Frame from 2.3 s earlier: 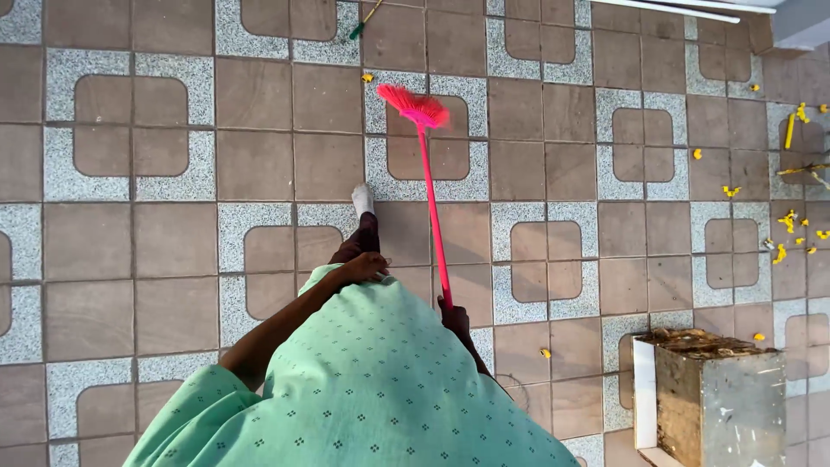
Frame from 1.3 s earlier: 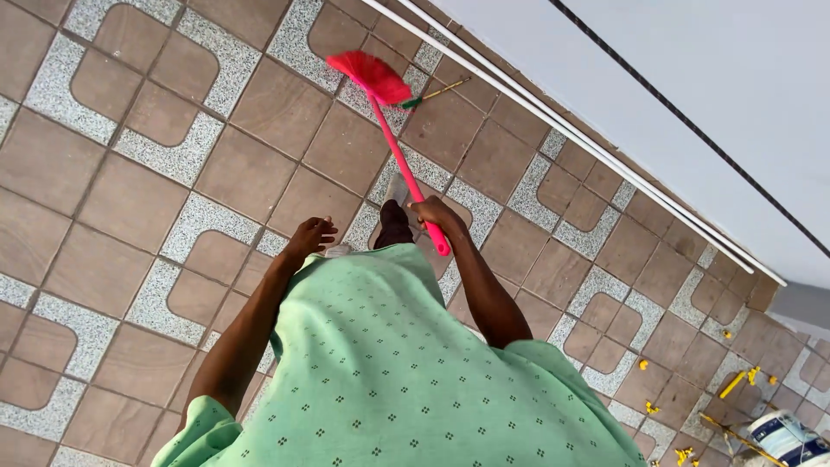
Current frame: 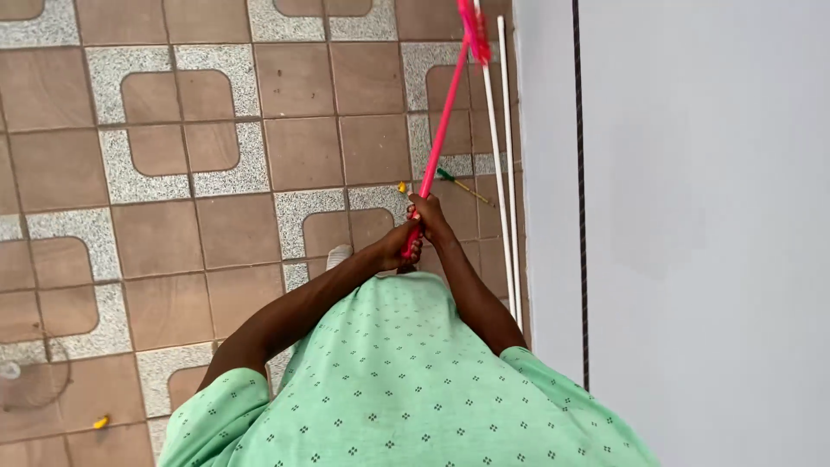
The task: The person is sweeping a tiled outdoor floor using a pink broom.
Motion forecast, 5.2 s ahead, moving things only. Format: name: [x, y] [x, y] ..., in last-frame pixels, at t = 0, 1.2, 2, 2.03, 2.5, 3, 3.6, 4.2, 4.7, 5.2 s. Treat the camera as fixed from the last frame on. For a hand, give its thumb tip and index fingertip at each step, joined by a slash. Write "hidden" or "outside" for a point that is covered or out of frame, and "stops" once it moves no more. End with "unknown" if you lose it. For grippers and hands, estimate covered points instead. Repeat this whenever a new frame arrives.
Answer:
pink broom: [444, 123] [335, 103] outside outside outside outside outside outside outside outside
left hand: [419, 217]/[423, 236] [368, 171]/[377, 182] [399, 71]/[412, 86] [406, 65]/[418, 80] outside/[447, 0] outside outside outside outside outside
right hand: [410, 189]/[412, 200] [345, 154]/[357, 167] [381, 44]/[385, 58] [389, 37]/[394, 51] outside outside outside outside outside outside

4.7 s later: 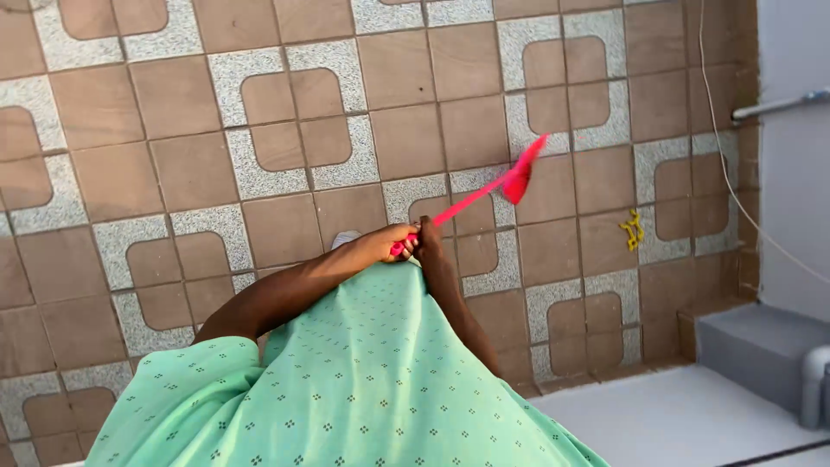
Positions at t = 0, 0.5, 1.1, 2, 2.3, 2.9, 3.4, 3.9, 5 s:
pink broom: [475, 197] [357, 84] [339, 193] [324, 305] [301, 413] [226, 400] [262, 446] [237, 443] [129, 398]
left hand: [418, 224]/[416, 232] [400, 146]/[413, 156] [397, 218]/[412, 226] [420, 333]/[424, 336] [376, 366]/[381, 362] [323, 398]/[339, 387] [311, 422]/[329, 410] [311, 388]/[322, 374] [194, 390]/[207, 388]
right hand: [432, 203]/[428, 210] [383, 129]/[388, 143] [348, 190]/[363, 199] [398, 336]/[408, 344] [354, 389]/[358, 388] [310, 391]/[321, 384] [306, 403]/[317, 394] [304, 397]/[313, 389] [188, 397]/[206, 390]

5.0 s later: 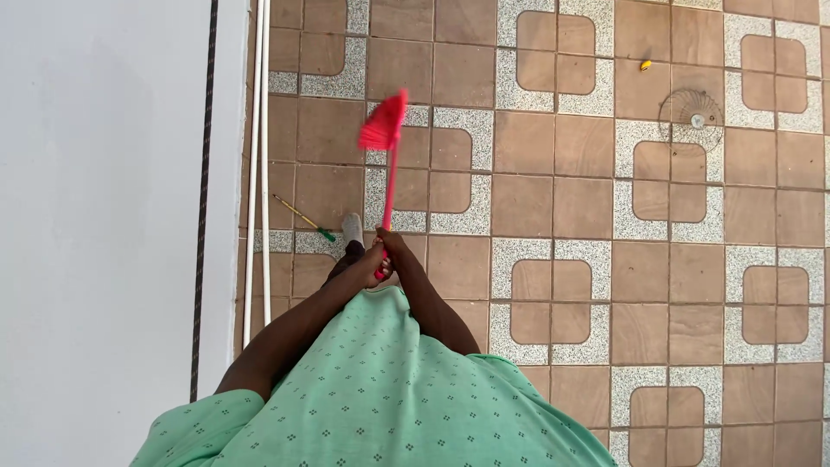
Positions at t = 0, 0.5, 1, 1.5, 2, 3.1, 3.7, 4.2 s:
pink broom: [390, 179] [350, 66] [384, 62] outside outside outside outside outside
left hand: [384, 237]/[386, 254] [355, 169]/[362, 190] [337, 135]/[333, 151] [362, 65]/[373, 81] [405, 13]/[398, 29] outside outside outside
right hand: [373, 222]/[375, 239] [353, 140]/[351, 160] [347, 124]/[344, 144] [354, 57]/[352, 75] [420, 11]/[408, 31] outside outside outside

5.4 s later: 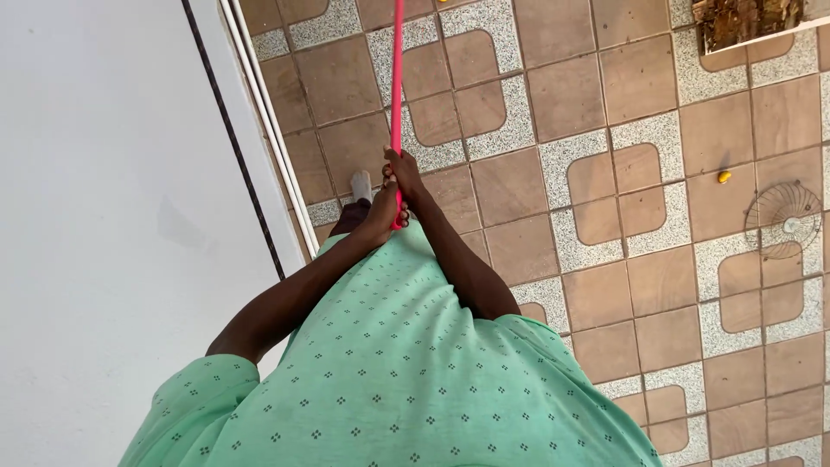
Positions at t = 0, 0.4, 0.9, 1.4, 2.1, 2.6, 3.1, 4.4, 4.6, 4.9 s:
pink broom: [397, 91] [273, 4] outside outside [421, 34] [390, 33] [519, 156] [538, 158] [561, 115] outside
left hand: [391, 175]/[400, 193] [312, 84]/[327, 95] [370, 47]/[372, 69] [354, 41]/[357, 68] [379, 96]/[377, 117] [413, 129]/[428, 156] [486, 212]/[482, 228] [506, 226]/[502, 244] [505, 194]/[503, 205] [469, 102]/[470, 111]
right hand: [387, 146]/[389, 158] [301, 69]/[307, 88] [380, 42]/[377, 61] [364, 15]/[364, 34] [388, 73]/[380, 91] [406, 111]/[401, 124] [489, 192]/[478, 199] [511, 197]/[502, 209] [518, 153]/[510, 161] [469, 46]/[461, 50]

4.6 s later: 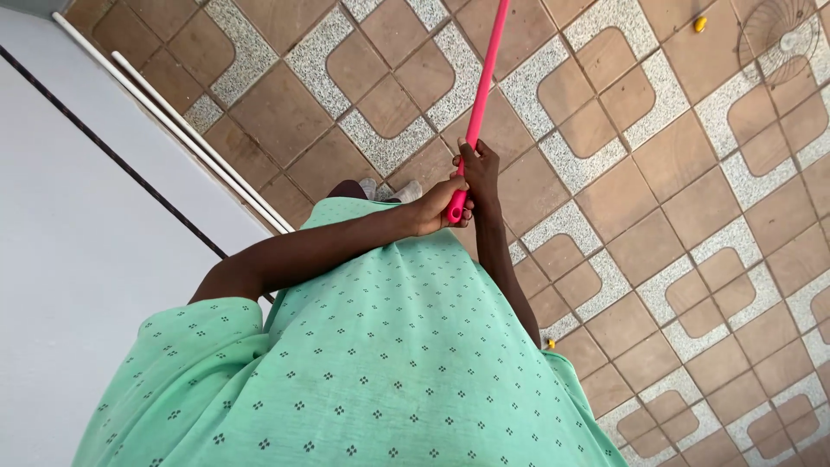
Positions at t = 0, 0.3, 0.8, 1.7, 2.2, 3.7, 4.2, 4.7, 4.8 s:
pink broom: [485, 86] [346, 2] outside outside outside outside outside outside outside
left hand: [466, 186]/[469, 195] [390, 119]/[396, 125] [295, 39]/[313, 53] outside outside outside outside outside outside
right hand: [461, 140]/[458, 149] [363, 68]/[359, 72] [270, 19]/[271, 32] outside outside outside outside outside outside

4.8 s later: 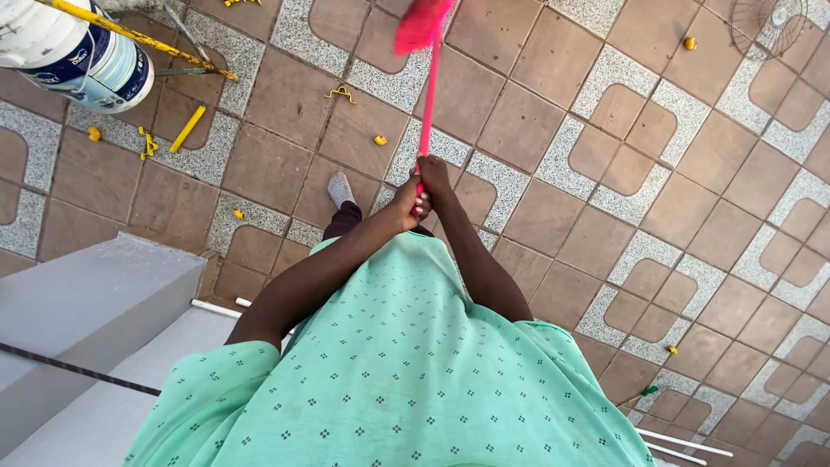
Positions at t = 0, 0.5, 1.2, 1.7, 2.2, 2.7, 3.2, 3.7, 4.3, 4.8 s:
pink broom: [429, 99] [403, 42] [470, 75] [322, 121] [245, 224] [182, 258] [251, 248] [177, 283] [261, 240] [300, 250]
left hand: [417, 172]/[422, 187] [412, 126]/[423, 143] [441, 193]/[441, 213] [383, 218]/[397, 242] [321, 233]/[346, 245] [225, 279]/[243, 275] [302, 302]/[317, 296] [223, 284]/[247, 282] [335, 264]/[312, 264] [358, 276]/[342, 266]
right hand: [416, 156]/[413, 170] [417, 111]/[407, 110] [432, 174]/[435, 183] [386, 203]/[391, 206] [373, 269]/[373, 273] [212, 264]/[227, 272] [339, 266]/[353, 274] [232, 284]/[240, 296] [332, 305]/[332, 320] [354, 317]/[352, 331]

